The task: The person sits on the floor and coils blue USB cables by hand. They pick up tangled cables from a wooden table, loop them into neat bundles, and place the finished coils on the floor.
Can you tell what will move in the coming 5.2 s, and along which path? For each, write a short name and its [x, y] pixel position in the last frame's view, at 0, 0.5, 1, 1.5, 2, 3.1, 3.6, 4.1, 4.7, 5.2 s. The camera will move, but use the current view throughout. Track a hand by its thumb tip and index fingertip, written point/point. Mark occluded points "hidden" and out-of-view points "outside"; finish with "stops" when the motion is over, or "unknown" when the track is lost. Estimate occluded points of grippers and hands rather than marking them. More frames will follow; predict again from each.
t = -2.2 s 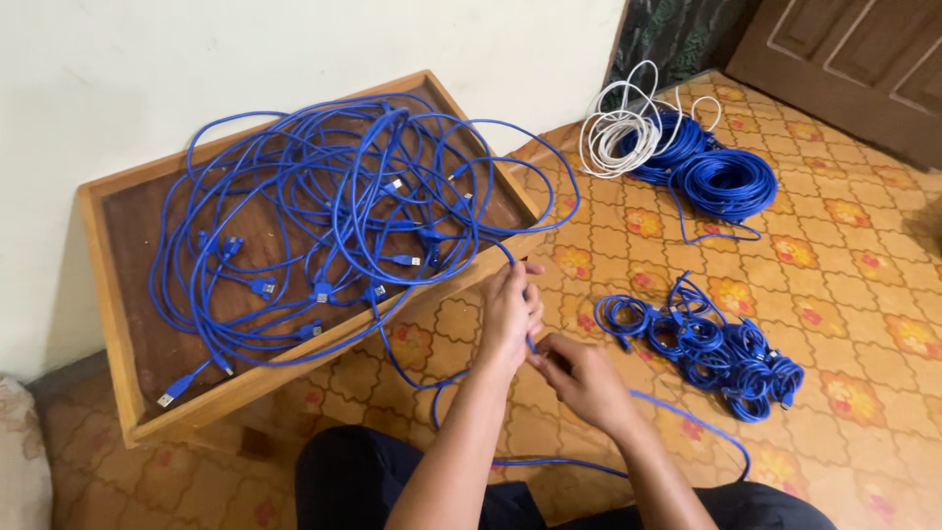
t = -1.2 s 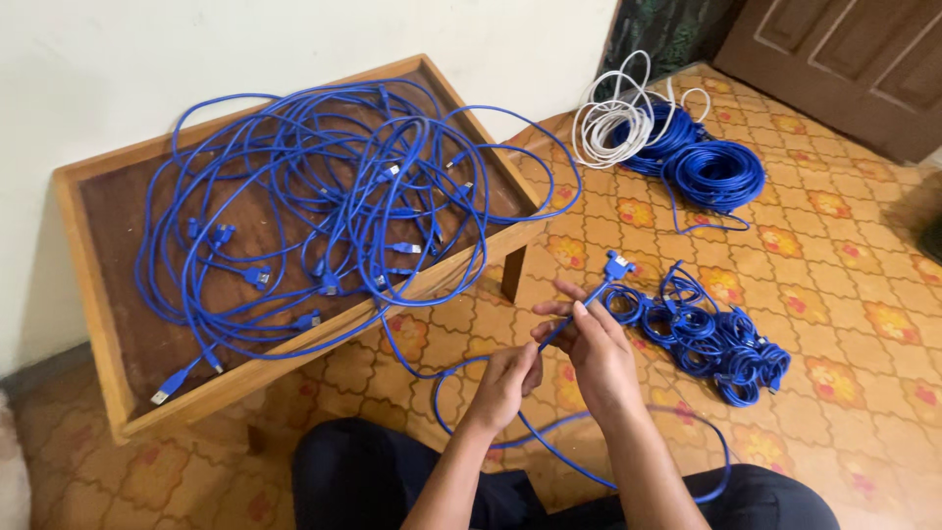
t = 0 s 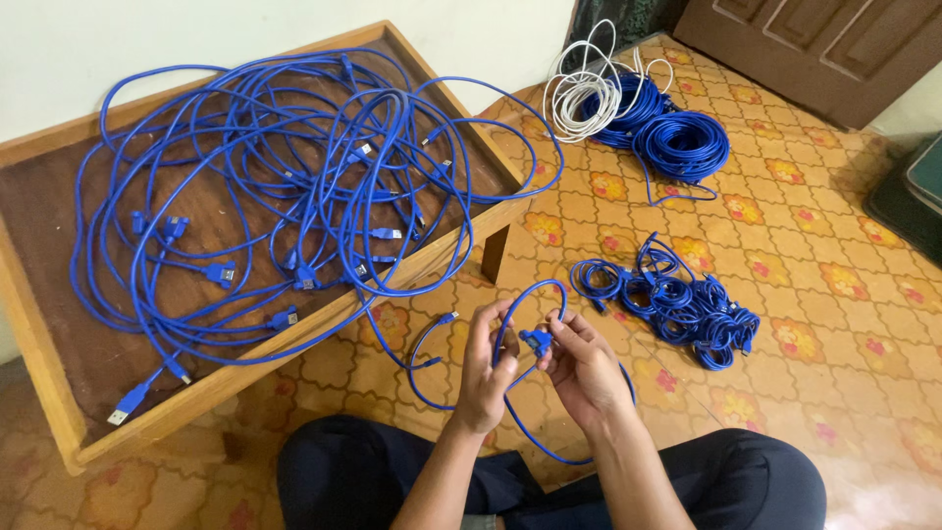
blue USB cable: [527, 327] [513, 321] [474, 345] [507, 347] [516, 346] [484, 333] [480, 328] [505, 343] [508, 330] [514, 319]
left hand: [517, 358]/[513, 304] [494, 330]/[497, 304] [473, 334]/[479, 335] [502, 344]/[493, 341] [500, 351]/[507, 327] [462, 316]/[482, 318] [460, 317]/[472, 338] [484, 331]/[498, 346] [469, 326]/[497, 310] [511, 332]/[517, 328]
right hand: [560, 318]/[551, 315] [517, 332]/[517, 321] [489, 352]/[457, 314] [512, 346]/[507, 313] [519, 349]/[527, 318] [499, 318]/[504, 312] [489, 321]/[493, 317] [519, 325]/[522, 317] [540, 308]/[533, 313] [538, 316]/[530, 324]

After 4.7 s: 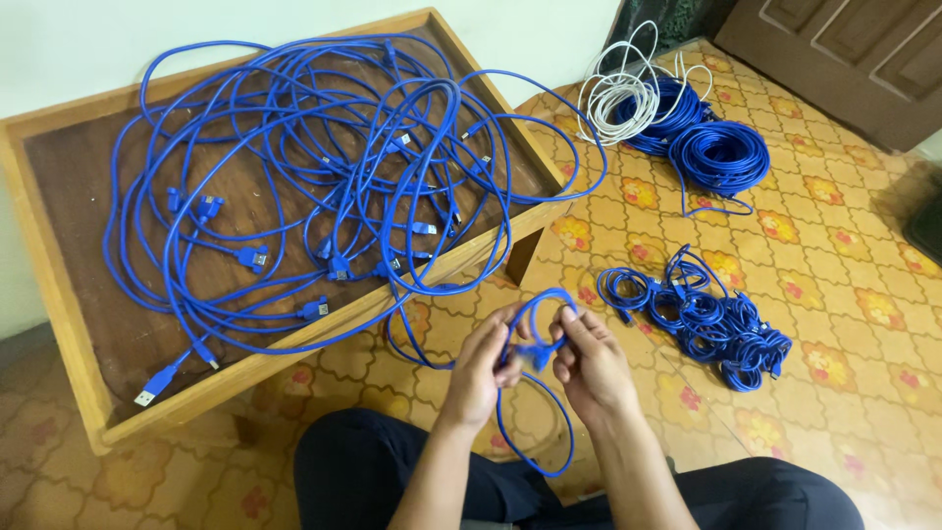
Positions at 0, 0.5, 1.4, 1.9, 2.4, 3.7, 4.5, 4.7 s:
blue USB cable: [537, 333] [544, 321] [527, 354] [540, 339] [527, 342] [535, 353] [539, 321] [533, 322]
left hand: [500, 325]/[528, 311] [543, 335]/[548, 331] [528, 354]/[522, 342] [533, 335]/[530, 338] [525, 337]/[516, 319] [529, 338]/[534, 354] [537, 335]/[531, 321] [523, 329]/[527, 330]
right hand: [571, 313]/[563, 317] [568, 321]/[559, 327] [533, 349]/[519, 324] [556, 330]/[560, 316] [542, 333]/[549, 330] [547, 342]/[546, 328] [560, 324]/[551, 329] [549, 333]/[541, 331]

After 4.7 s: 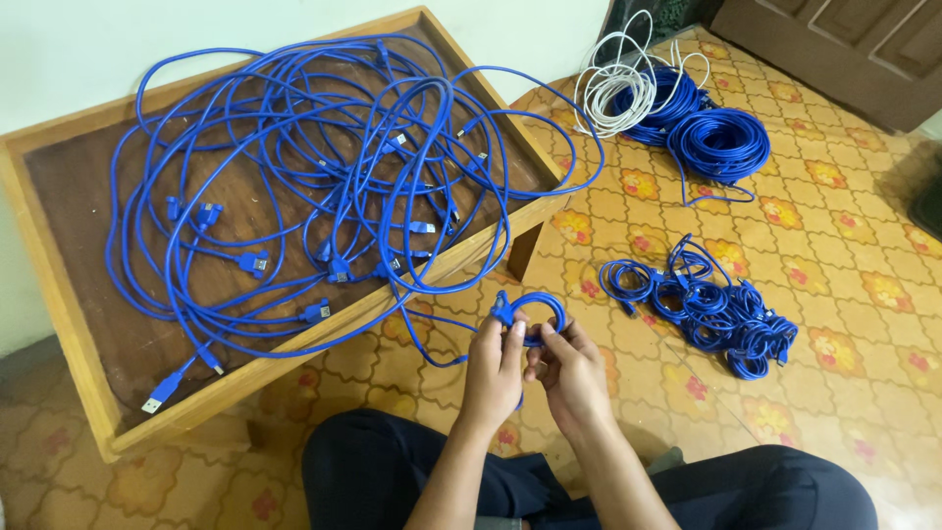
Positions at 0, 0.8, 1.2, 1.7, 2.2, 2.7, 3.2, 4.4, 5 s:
blue USB cable: [533, 317] [536, 370] [547, 343] [535, 341] [535, 336] [538, 328] [535, 348] [528, 333] [541, 341]
left hand: [522, 324]/[527, 324] [533, 363]/[534, 352] [541, 345]/[531, 333] [517, 343]/[518, 326] [534, 334]/[519, 308] [525, 333]/[522, 330] [533, 348]/[525, 341] [520, 332]/[519, 328] [554, 344]/[545, 339]
right hand: [549, 326]/[541, 325] [544, 372]/[529, 348] [562, 334]/[563, 322] [550, 340]/[557, 297] [549, 332]/[543, 308] [545, 326]/[541, 323] [552, 338]/[550, 323] [537, 340]/[551, 307] [558, 340]/[549, 325]

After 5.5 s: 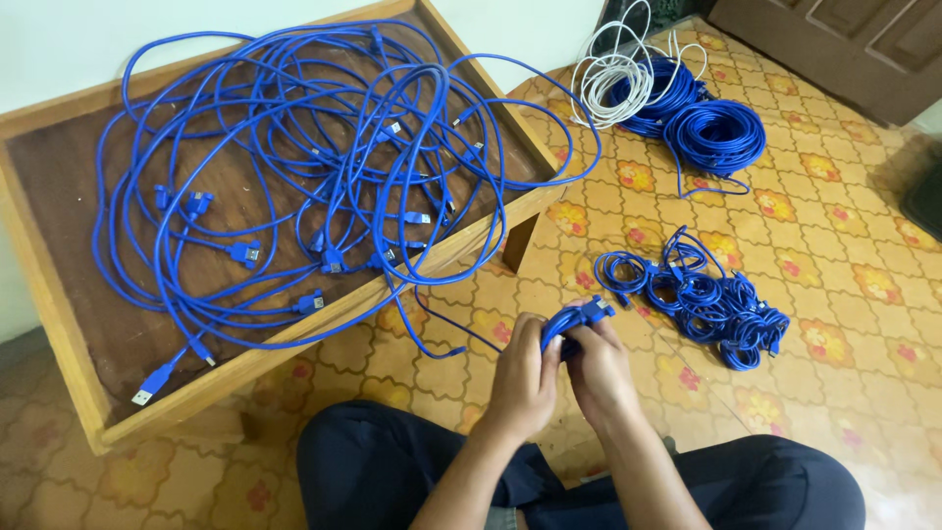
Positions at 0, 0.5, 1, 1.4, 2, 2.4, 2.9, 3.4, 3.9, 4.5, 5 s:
blue USB cable: [567, 325] [531, 343] [565, 323] [549, 327] [544, 359] [552, 356] [583, 333] [548, 332] [532, 349] [550, 350] [558, 345]
left hand: [558, 337]/[552, 333] [531, 351]/[525, 332] [560, 344]/[545, 325] [542, 337]/[533, 327] [535, 375]/[529, 354] [550, 362]/[545, 350] [572, 369]/[567, 317] [539, 347]/[533, 321] [533, 363]/[529, 335] [555, 364]/[542, 341] [568, 360]/[553, 347]
right hand: [571, 323]/[567, 308] [541, 347]/[527, 323] [571, 312]/[567, 307] [550, 331]/[569, 302] [559, 358]/[552, 344] [576, 349]/[569, 335] [584, 323]/[573, 327] [554, 329]/[543, 327] [551, 356]/[532, 320] [565, 350]/[567, 334] [568, 339]/[555, 334]

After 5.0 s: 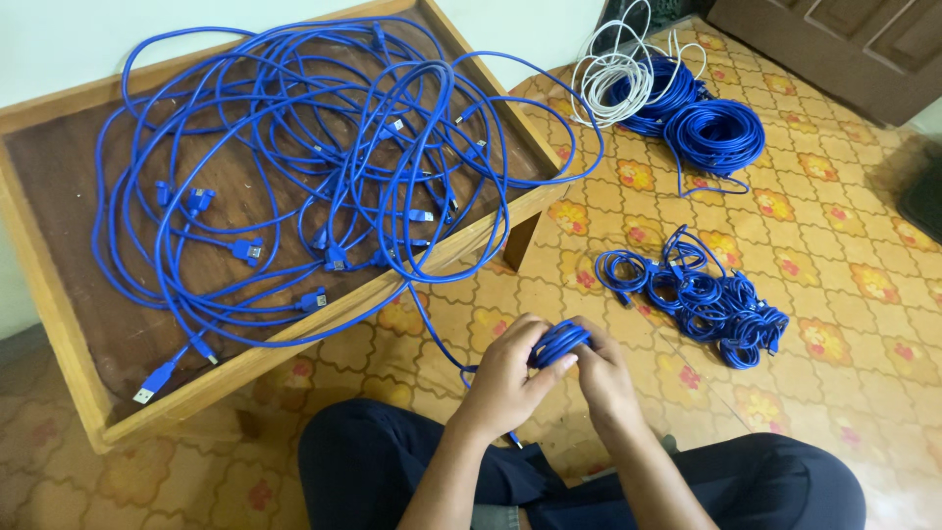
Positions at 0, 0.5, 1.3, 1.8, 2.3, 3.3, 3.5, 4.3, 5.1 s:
blue USB cable: [558, 343] [549, 355] [637, 325] [567, 349] [569, 345] [570, 342] [554, 348] [600, 340] [561, 338]
left hand: [569, 358]/[553, 345] [557, 369]/[548, 340] [555, 359]/[543, 309] [559, 363]/[552, 338] [566, 347]/[565, 347] [569, 357]/[561, 339] [556, 360]/[548, 351] [563, 378]/[582, 328] [553, 351]/[545, 338]
right hand: [567, 337]/[554, 332] [568, 358]/[544, 322] [647, 315]/[652, 297] [583, 346]/[579, 334] [571, 329]/[572, 318] [577, 333]/[569, 324] [571, 355]/[558, 317] [617, 332]/[602, 318] [567, 344]/[565, 311]

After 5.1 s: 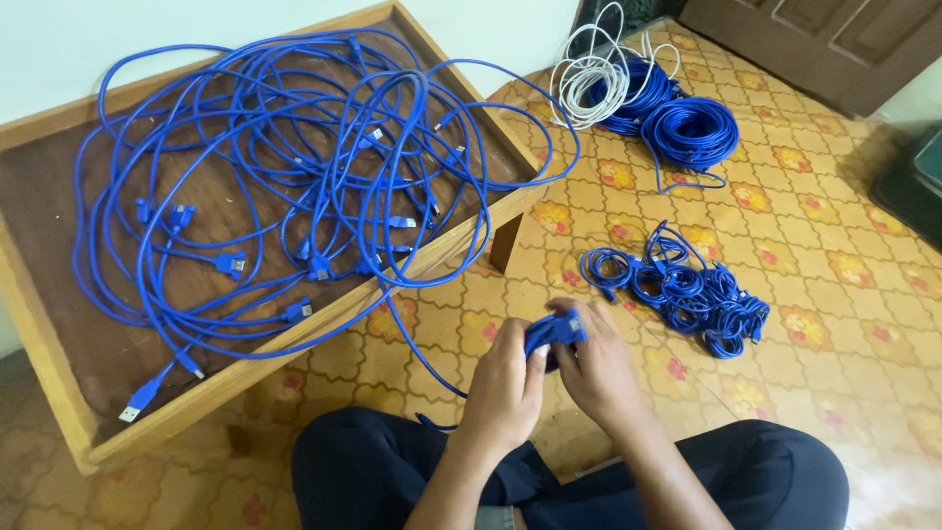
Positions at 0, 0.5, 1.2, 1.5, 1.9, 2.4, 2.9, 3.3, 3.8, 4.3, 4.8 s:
blue USB cable: [552, 334] [564, 323] [654, 298] [658, 299] [667, 267] [599, 298] [601, 314] [616, 320] [612, 282] [605, 290] [574, 296]
left hand: [544, 347]/[536, 335] [558, 336]/[548, 326] [651, 322]/[636, 297] [678, 315]/[655, 284] [647, 303]/[619, 281] [605, 301]/[594, 292] [596, 329]/[586, 317] [614, 314]/[595, 306] [586, 310]/[580, 302] [588, 346]/[597, 330] [583, 332]/[570, 321]
right hand: [559, 340]/[555, 307] [565, 323]/[557, 307] [663, 302]/[649, 276] [667, 300]/[659, 282] [666, 262]/[657, 250] [592, 300]/[580, 293] [603, 325]/[603, 302] [613, 311]/[623, 302] [607, 280]/[601, 286] [599, 286]/[599, 288] [577, 294]/[577, 301]

